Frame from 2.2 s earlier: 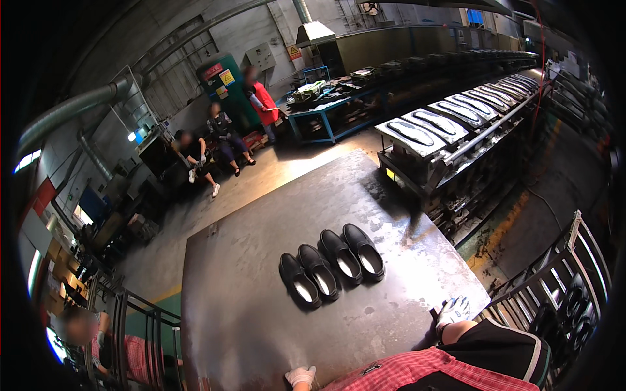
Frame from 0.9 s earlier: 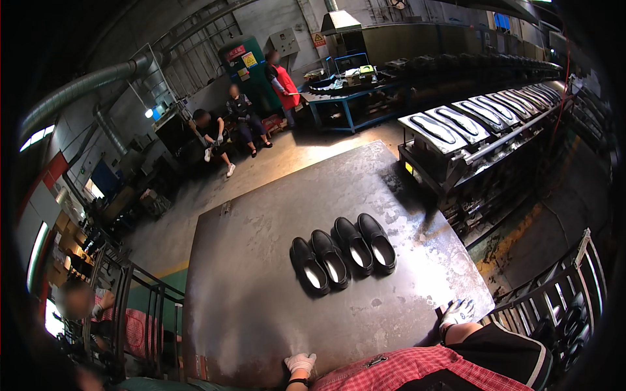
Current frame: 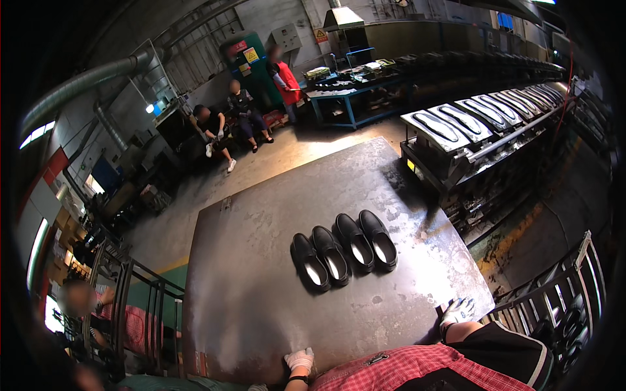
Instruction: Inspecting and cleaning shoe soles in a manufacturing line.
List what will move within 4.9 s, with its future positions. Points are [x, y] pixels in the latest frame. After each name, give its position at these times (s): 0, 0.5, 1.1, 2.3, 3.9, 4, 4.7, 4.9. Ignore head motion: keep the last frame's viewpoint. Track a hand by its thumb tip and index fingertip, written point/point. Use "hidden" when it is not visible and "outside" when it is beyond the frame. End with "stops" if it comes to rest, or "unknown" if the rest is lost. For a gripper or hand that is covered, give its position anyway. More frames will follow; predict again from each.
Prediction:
left hand: [309, 349]/[304, 355] [309, 350]/[304, 355] [309, 350]/[304, 355] [308, 350]/[304, 356] [305, 352]/[294, 348] stops

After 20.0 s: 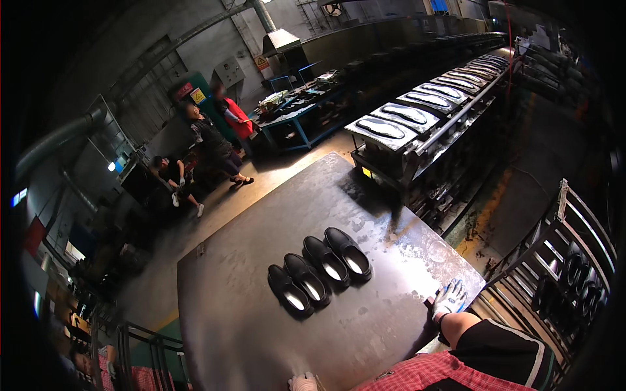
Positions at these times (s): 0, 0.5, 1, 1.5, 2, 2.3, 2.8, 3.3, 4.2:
left hand: [311, 380]/[299, 371] [309, 377]/[306, 378] [312, 378]/[305, 381] [312, 377]/[305, 382] [311, 378]/[306, 382] [312, 379]/[301, 377] [313, 378]/[306, 381] stops
right hand: [439, 289]/[449, 281] [423, 293]/[433, 277] [420, 296]/[433, 281] unknown

